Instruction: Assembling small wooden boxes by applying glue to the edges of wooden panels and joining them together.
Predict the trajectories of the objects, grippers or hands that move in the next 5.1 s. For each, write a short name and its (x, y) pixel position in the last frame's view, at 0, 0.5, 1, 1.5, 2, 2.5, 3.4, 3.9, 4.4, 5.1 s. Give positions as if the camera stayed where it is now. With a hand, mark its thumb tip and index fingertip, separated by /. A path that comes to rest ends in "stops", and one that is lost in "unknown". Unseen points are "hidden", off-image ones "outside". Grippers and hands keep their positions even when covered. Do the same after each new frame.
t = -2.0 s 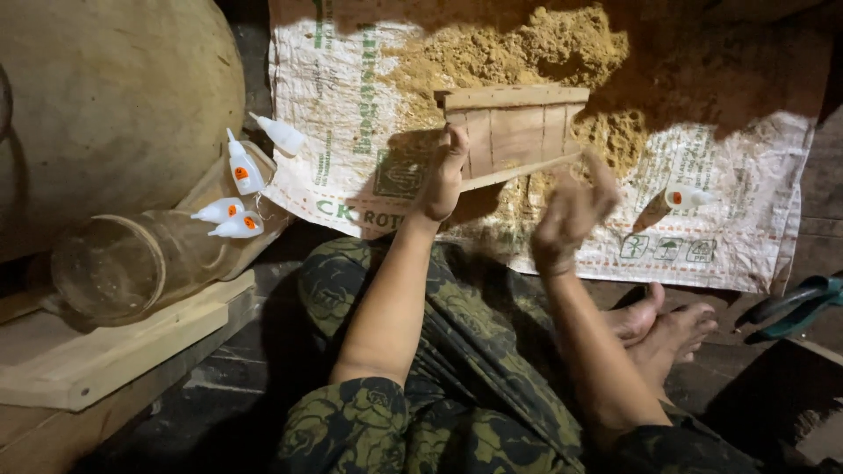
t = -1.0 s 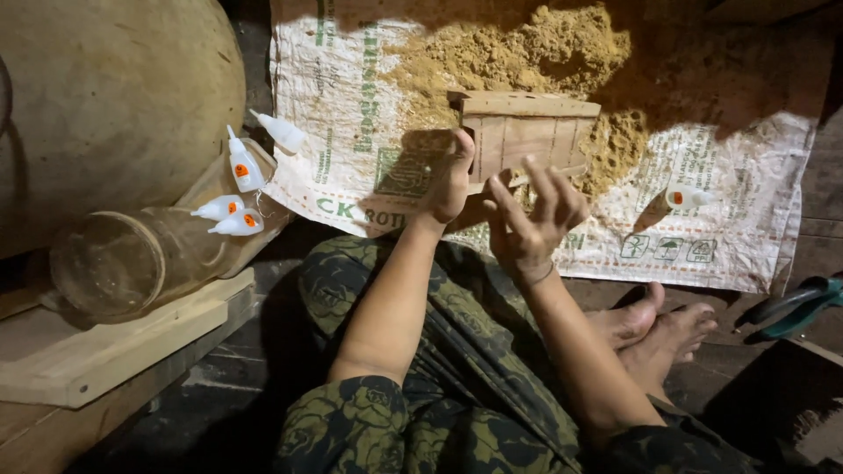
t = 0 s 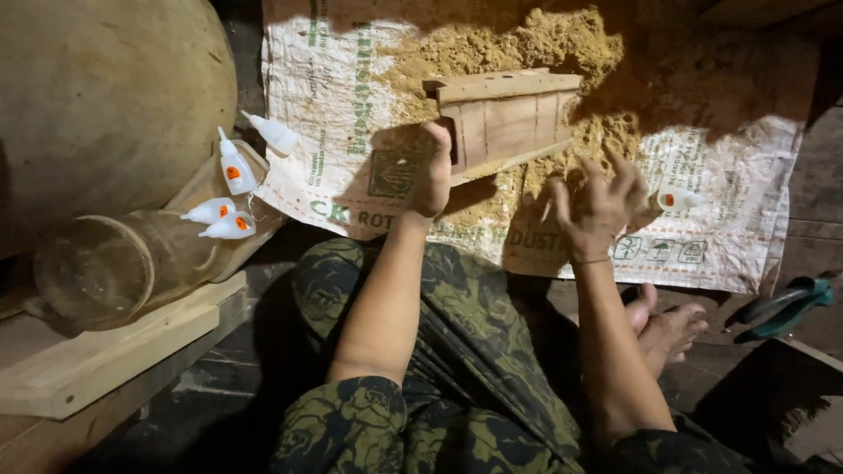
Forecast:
small wooden box: (506, 124) (513, 127) (524, 125) (526, 129) (527, 121) (521, 120) (517, 118) (517, 122) (509, 124) (507, 127)
left hand: (437, 130)/(448, 119) (446, 134)/(461, 120) (448, 134)/(482, 157) (464, 129)/(486, 115) (456, 144)/(464, 127) (454, 146)/(463, 126) (460, 157)/(471, 131) (452, 152)/(477, 126) (443, 130)/(462, 100) (448, 122)/(467, 97)
right hand: (558, 167)/(582, 156) (558, 170)/(566, 178) (497, 195)/(507, 166) (467, 212)/(476, 177) (465, 210)/(467, 180) (481, 194)/(490, 160) (473, 204)/(486, 173) (466, 216)/(467, 192) (490, 201)/(501, 196) (498, 190)/(512, 158)

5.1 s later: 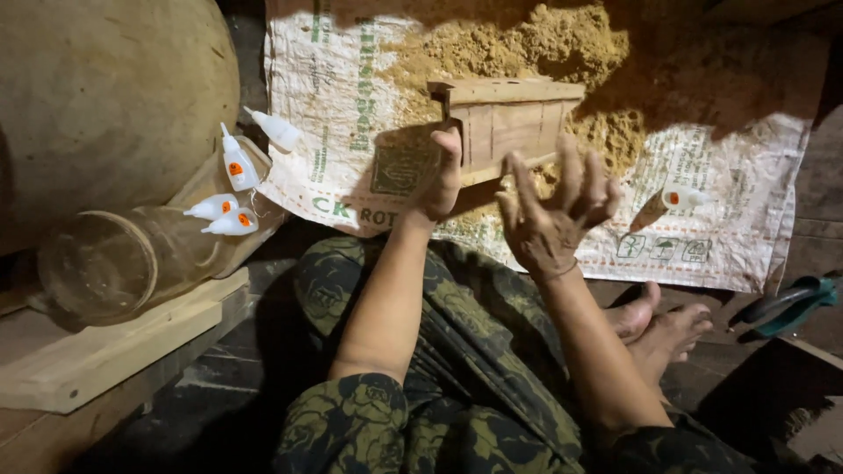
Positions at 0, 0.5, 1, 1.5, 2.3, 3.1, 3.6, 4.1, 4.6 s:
left hand: (449, 120)/(469, 95) (443, 155)/(455, 124) (464, 184)/(463, 136) (482, 209)/(465, 144) (423, 137)/(446, 105) (420, 131)/(442, 104) (420, 134)/(444, 107) stops
right hand: (499, 189)/(514, 157) (485, 191)/(487, 174) (487, 190)/(493, 171) (476, 196)/(482, 187) (501, 196)/(507, 172) (552, 177)/(555, 177) (573, 171)/(576, 166) (558, 179)/(566, 154) (556, 168)/(575, 148)

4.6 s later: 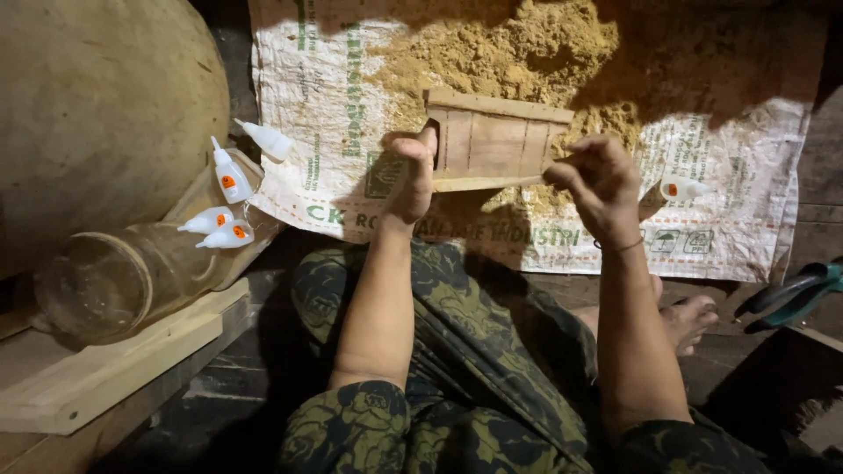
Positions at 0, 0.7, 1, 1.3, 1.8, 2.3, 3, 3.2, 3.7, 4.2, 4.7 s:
left hand: (408, 141)/(437, 112) (400, 142)/(426, 118) (416, 148)/(433, 128) (410, 135)/(436, 110) (406, 139)/(442, 113) (419, 149)/(436, 131) (415, 152)/(437, 130) (410, 152)/(436, 129) (417, 150)/(442, 128) (420, 151)/(443, 132) (409, 151)/(435, 126)
right hand: (549, 168)/(567, 146) (579, 172)/(580, 179) (566, 169)/(567, 174) (541, 178)/(557, 167) (530, 180)/(561, 147) (570, 155)/(573, 142) (536, 180)/(543, 186) (521, 185)/(560, 153) (536, 168)/(568, 154) (534, 163)/(551, 154) (581, 179)/(579, 182)

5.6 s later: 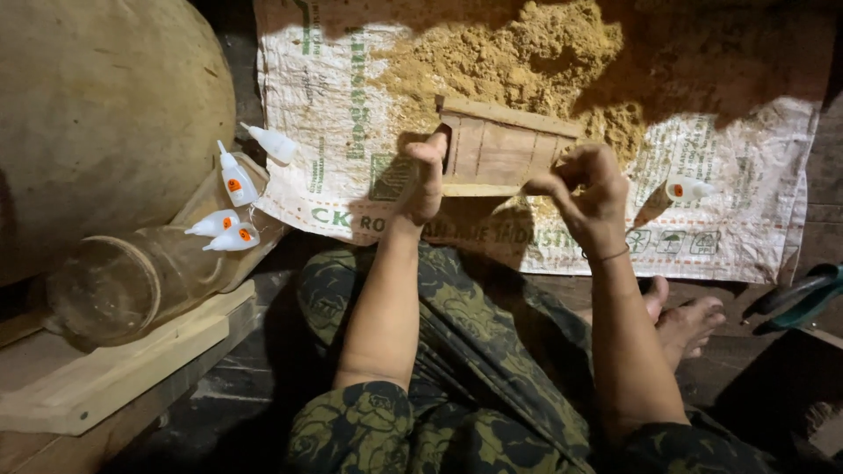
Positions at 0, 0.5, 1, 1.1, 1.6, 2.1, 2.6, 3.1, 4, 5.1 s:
small wooden box: (507, 147) (503, 143) (502, 143) (500, 143) (502, 141) (496, 138) (501, 139) (495, 139) (477, 120) (483, 118)
white glue bottle: (688, 190) (688, 190) (688, 190) (688, 190) (688, 190) (688, 190) (688, 190) (688, 190) (688, 190) (539, 183)
left hand: (420, 155)/(444, 134) (418, 155)/(439, 133) (415, 158)/(439, 133) (416, 159)/(439, 133) (423, 157)/(443, 132) (420, 153)/(436, 127) (432, 152)/(450, 121) (422, 156)/(439, 127) (400, 140)/(417, 164) (406, 132)/(424, 131)
right hand: (542, 175)/(571, 158) (525, 171)/(562, 150) (580, 185)/(583, 192) (587, 184)/(584, 186) (512, 175)/(510, 178) (520, 187)/(508, 189) (532, 182)/(504, 171) (526, 182)/(518, 186) (772, 224)/(821, 192) (540, 194)/(547, 174)

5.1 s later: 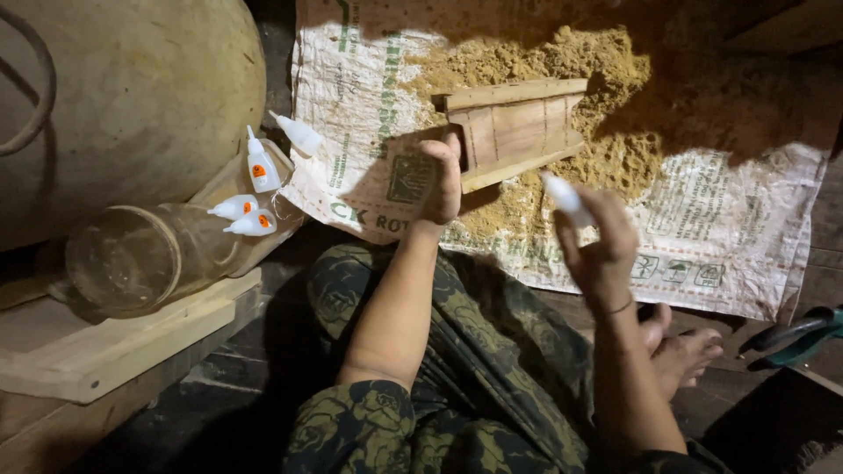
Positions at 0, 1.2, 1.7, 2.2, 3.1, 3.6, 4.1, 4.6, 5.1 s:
white glue bottle: (566, 199) (497, 214) (495, 215) (502, 213) (529, 208) (541, 207) (553, 203) (569, 200) (604, 195)
left hand: (440, 136)/(455, 138) (446, 145)/(456, 123) (446, 135)/(469, 106) (446, 129)/(476, 97) (441, 140)/(466, 110) (456, 137)/(471, 112) (453, 146)/(466, 171) (458, 143)/(462, 172) (455, 146)/(463, 156)
right hand: (561, 210)/(571, 192) (504, 219)/(507, 207) (503, 219)/(505, 209) (508, 220)/(512, 210) (527, 212)/(535, 204) (539, 211)/(548, 203) (547, 208)/(557, 199) (562, 206)/(571, 194) (599, 198)/(609, 186)

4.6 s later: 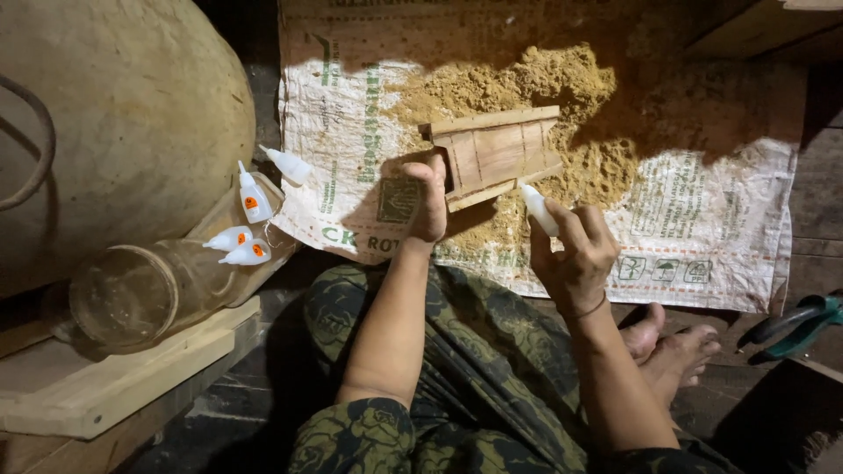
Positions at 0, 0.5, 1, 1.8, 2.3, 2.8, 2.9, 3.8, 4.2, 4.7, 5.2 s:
small wooden box: (495, 157) (493, 157) (493, 158) (493, 161) (494, 160) (490, 160) (491, 160) (483, 161) (489, 161) (474, 129) (523, 147)
white glue bottle: (539, 209) (573, 202) (554, 208) (574, 206) (580, 204) (566, 206) (568, 207) (564, 209) (585, 204) (722, 201) (749, 243)
left hand: (438, 162)/(444, 189) (435, 165)/(444, 174) (421, 170)/(429, 155) (414, 169)/(437, 144) (414, 169)/(443, 143) (423, 170)/(438, 175) (426, 168)/(445, 173) (402, 175)/(435, 156) (411, 163)/(454, 152) (472, 177)/(438, 149) (516, 211)/(510, 195)
right hand: (538, 215)/(545, 203) (574, 204)/(581, 193) (552, 214)/(561, 203) (571, 208)/(580, 199) (579, 209)/(589, 201) (564, 209)/(573, 204) (564, 209)/(574, 204) (562, 213)/(571, 207) (584, 207)/(591, 206) (705, 206)/(722, 204) (753, 235)/(815, 215)

